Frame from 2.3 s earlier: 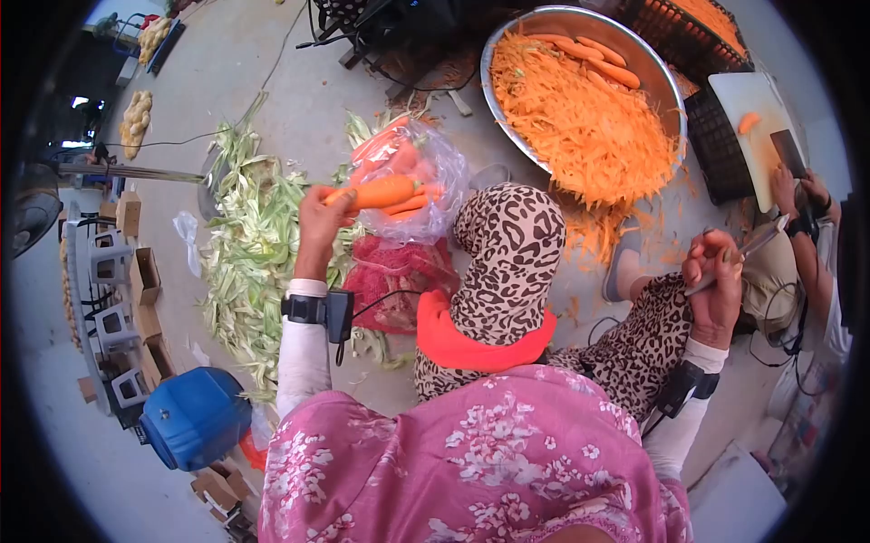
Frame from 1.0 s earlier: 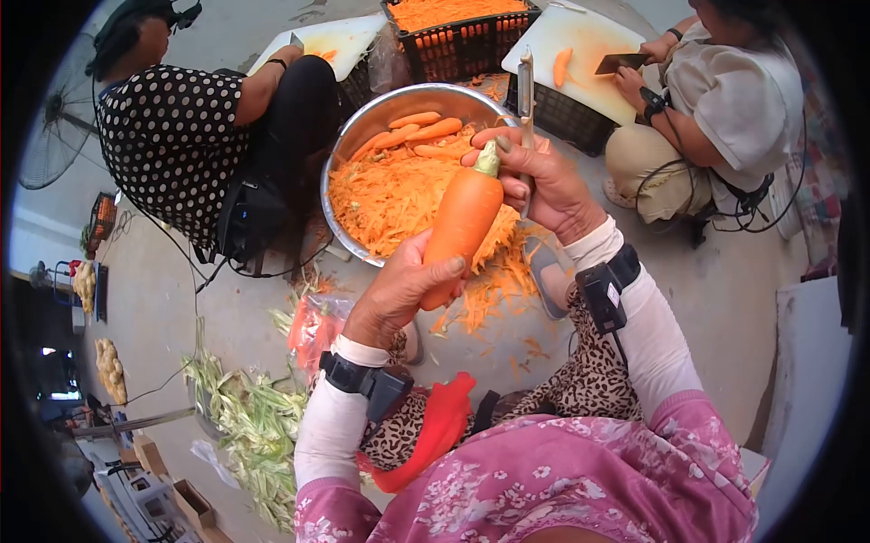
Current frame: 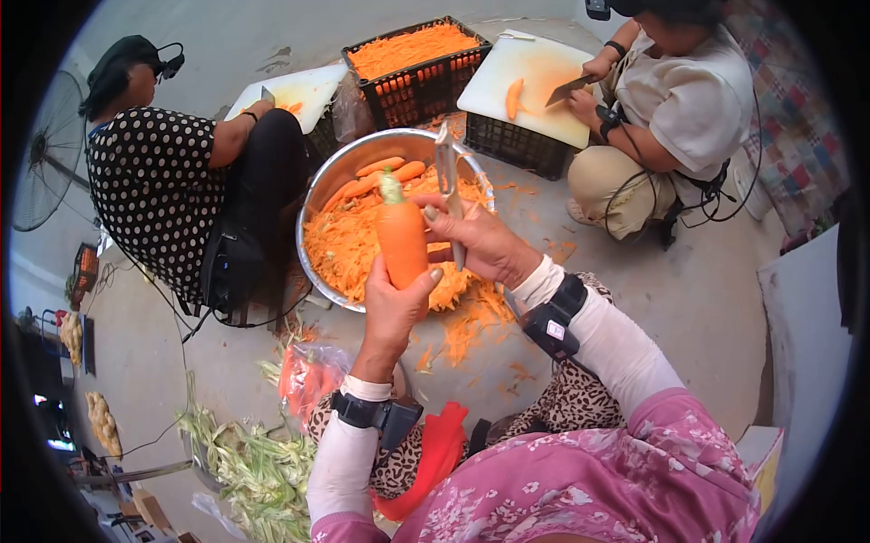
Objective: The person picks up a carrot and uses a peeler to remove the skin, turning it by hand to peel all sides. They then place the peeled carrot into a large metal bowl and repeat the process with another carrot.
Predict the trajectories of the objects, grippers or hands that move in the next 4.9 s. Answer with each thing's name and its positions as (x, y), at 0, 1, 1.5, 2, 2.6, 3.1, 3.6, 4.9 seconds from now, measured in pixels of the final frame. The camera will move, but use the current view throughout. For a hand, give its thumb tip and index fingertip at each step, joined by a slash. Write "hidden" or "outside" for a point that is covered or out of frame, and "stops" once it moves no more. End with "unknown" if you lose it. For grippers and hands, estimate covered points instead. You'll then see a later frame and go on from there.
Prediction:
metal vegetable peeler: (450, 187) (443, 235) (441, 238) (446, 240) (435, 254) (433, 257) (438, 251) (438, 251)
left hand: (438, 269)/(417, 246) (351, 253)/(362, 238) (350, 254)/(360, 245) (354, 259)/(363, 256) (356, 263)/(358, 267) (357, 268)/(359, 273) (355, 261)/(357, 257) (356, 258)/(360, 246)
right hand: (428, 215)/(410, 201) (442, 275)/(426, 239) (445, 267)/(426, 226) (457, 259)/(434, 222) (453, 262)/(433, 229) (451, 267)/(431, 234) (452, 267)/(435, 229) (454, 267)/(437, 229)

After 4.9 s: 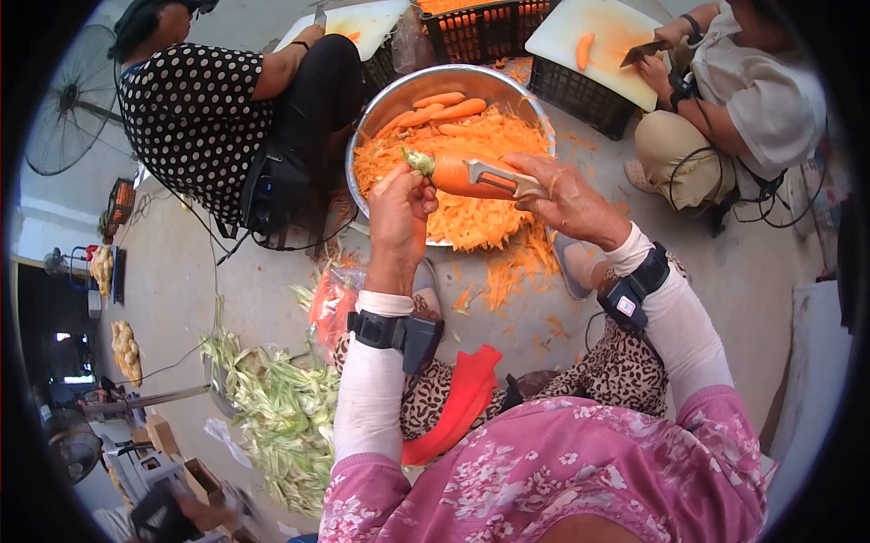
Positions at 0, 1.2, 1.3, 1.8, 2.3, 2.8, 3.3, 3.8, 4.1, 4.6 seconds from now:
large orange carrot: (474, 174) (486, 178) (487, 178) (489, 185) (487, 186) (489, 184) (482, 190) (478, 189) (486, 195) (486, 193)
metal vegetable peeler: (507, 181) (513, 184) (512, 185) (513, 196) (521, 187) (528, 180) (520, 180) (514, 184) (517, 188) (525, 174)
left hand: (416, 176)/(422, 164) (429, 192)/(434, 202) (430, 192)/(433, 201) (436, 198)/(439, 203) (432, 176)/(438, 194) (437, 172)/(438, 190) (425, 175)/(430, 184) (425, 177)/(427, 175) (430, 185)/(431, 182) (415, 166)/(417, 166)
right hand: (521, 200)/(509, 156) (538, 192)/(517, 155) (537, 195)/(517, 158) (530, 212)/(516, 168) (532, 215)/(509, 168) (528, 222)/(505, 182) (524, 223)/(511, 207) (521, 222)/(498, 192) (524, 226)/(505, 197) (529, 211)/(500, 203)

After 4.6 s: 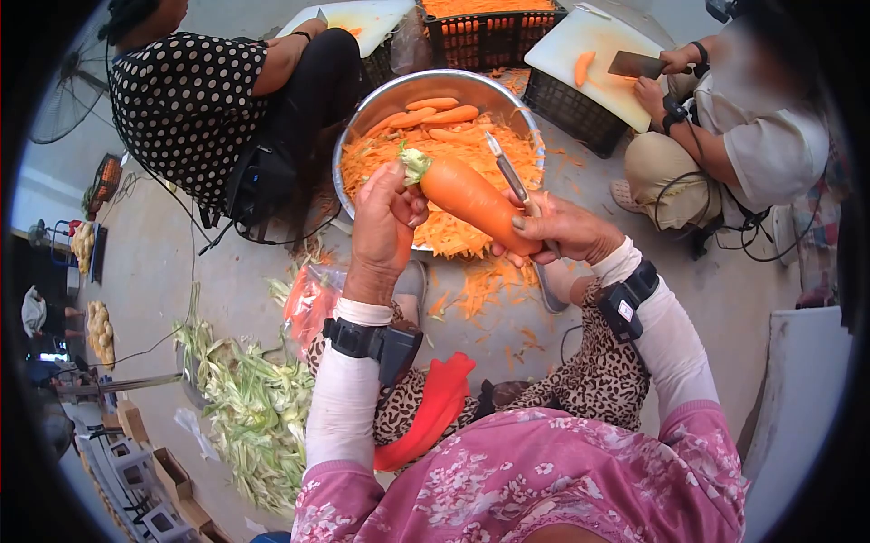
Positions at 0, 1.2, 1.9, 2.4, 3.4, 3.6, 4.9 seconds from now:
large orange carrot: (476, 201) (471, 193) (475, 195) (469, 195) (477, 204) (476, 207) (498, 210)
metal vegetable peeler: (517, 186) (505, 183) (514, 176) (514, 178) (522, 172) (521, 171) (546, 170)
left hand: (407, 168)/(408, 168) (414, 179)/(407, 175) (414, 176)/(416, 167) (407, 180)/(410, 168) (410, 179)/(409, 166) (410, 173)/(415, 162) (428, 184)/(437, 177)
right hand: (518, 223)/(488, 212) (506, 221)/(500, 211) (515, 236)/(500, 213) (504, 236)/(496, 214) (523, 210)/(498, 228) (522, 208)/(494, 226) (557, 224)/(508, 219)

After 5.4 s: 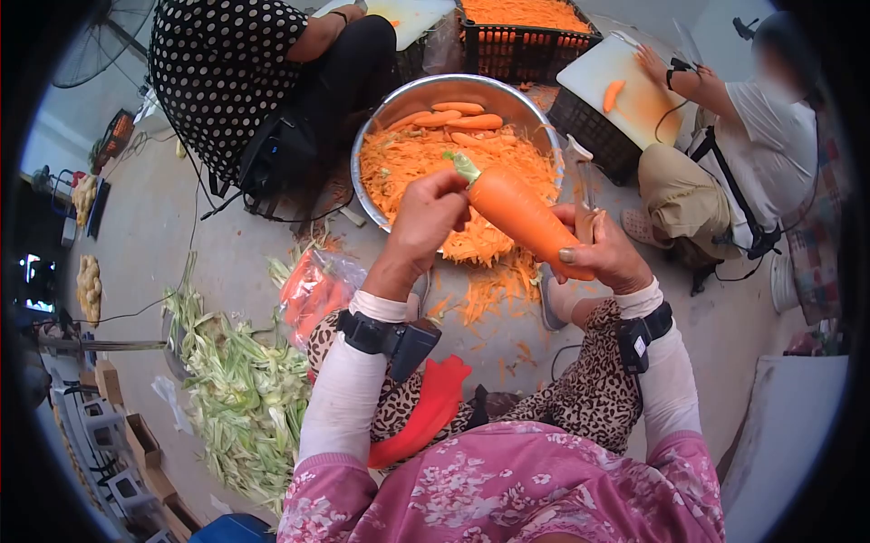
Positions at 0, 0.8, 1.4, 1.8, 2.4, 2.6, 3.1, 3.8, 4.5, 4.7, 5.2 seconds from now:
metal vegetable peeler: (582, 194) (557, 208) (537, 225) (560, 202) (550, 200) (551, 209) (543, 212) (537, 206) (531, 211) (538, 208) (542, 207)
left hand: (466, 197)/(479, 192) (471, 179)/(479, 183) (459, 194)/(467, 194) (465, 167)/(475, 175) (464, 168)/(477, 168) (464, 173)/(478, 175) (459, 188)/(465, 191) (465, 167)/(470, 176) (462, 171)/(466, 172) (464, 170)/(469, 169) (463, 177)/(470, 174)
right hand: (567, 255)/(538, 223) (550, 261)/(541, 215) (543, 263)/(531, 215) (554, 253)/(537, 234) (540, 264)/(535, 233) (547, 269)/(539, 244) (538, 269)/(536, 253) (544, 269)/(517, 252) (535, 259)/(531, 206) (540, 261)/(528, 211) (545, 259)/(532, 244)

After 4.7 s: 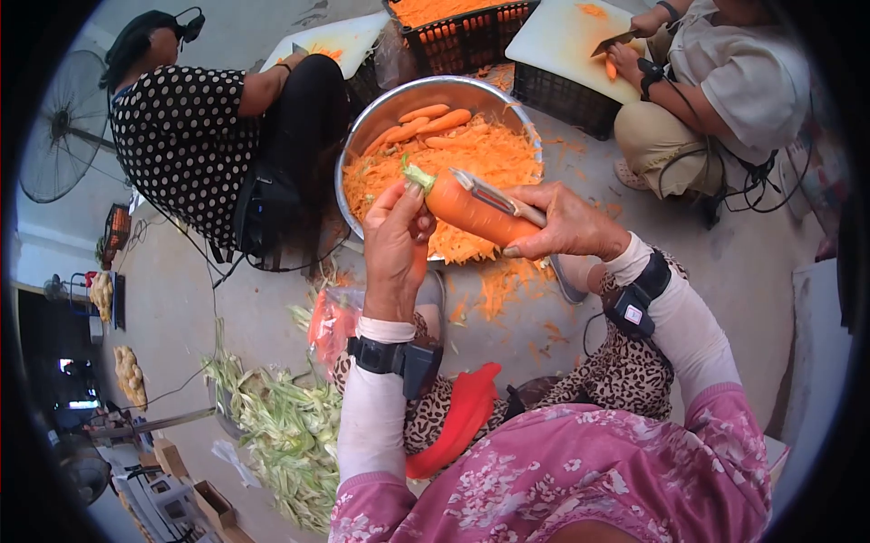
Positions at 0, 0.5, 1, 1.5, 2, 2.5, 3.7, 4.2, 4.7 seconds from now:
large orange carrot: (478, 212) (482, 214) (483, 221) (470, 211) (493, 223) (513, 282) (497, 302) (510, 299) (506, 307)
metal vegetable peeler: (499, 198) (501, 196) (497, 187) (487, 191) (507, 187) (526, 238) (514, 267) (528, 269) (527, 292)
left hand: (416, 185)/(422, 182) (416, 193)/(423, 187) (412, 193)/(418, 180) (403, 185)/(404, 179) (414, 203)/(414, 189) (444, 247)/(449, 244) (417, 251)/(460, 243) (455, 232)/(484, 239) (471, 241)/(490, 253)
right hand: (514, 250)/(492, 204) (516, 248)/(504, 235) (522, 236)/(487, 237) (490, 256)/(490, 200) (528, 246)/(499, 240) (560, 296)/(509, 279) (532, 326)/(503, 305) (528, 330)/(519, 306) (525, 346)/(520, 318)

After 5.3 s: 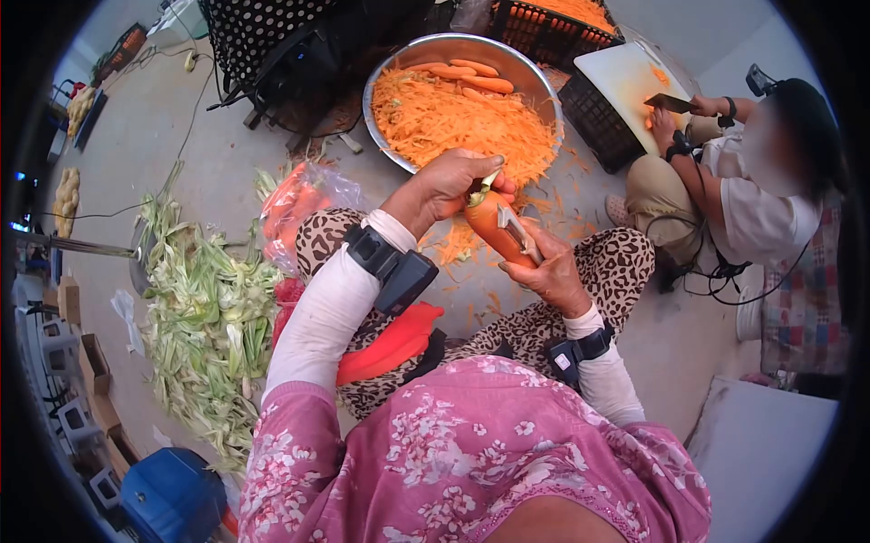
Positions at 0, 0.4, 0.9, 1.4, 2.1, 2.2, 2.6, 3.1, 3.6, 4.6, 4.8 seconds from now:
large orange carrot: (499, 228) (507, 224) (491, 243) (549, 207) (505, 198) (502, 193) (467, 161) (473, 84) (504, 133) (394, 111) (381, 102)
metal vegetable peeler: (519, 233) (527, 225) (497, 265) (569, 234) (554, 206) (562, 202) (562, 187) (573, 60) (497, 80) (420, 127) (406, 109)
left hand: (498, 156)/(504, 178) (494, 151)/(509, 169) (477, 166)/(476, 177) (511, 239)/(500, 242) (500, 190)/(518, 195) (498, 186)/(515, 192) (439, 120)/(497, 147) (457, 48)/(501, 72) (503, 104)/(517, 116) (371, 73)/(408, 85) (354, 73)/(399, 86)
right hand: (506, 265)/(516, 219) (513, 260)/(524, 217) (509, 275)/(515, 232) (542, 233)/(547, 222) (534, 229)/(534, 214) (540, 226)/(538, 218) (552, 217)/(545, 199) (578, 91)/(564, 87) (497, 141)/(497, 127) (439, 263)/(432, 254) (419, 253)/(414, 249)

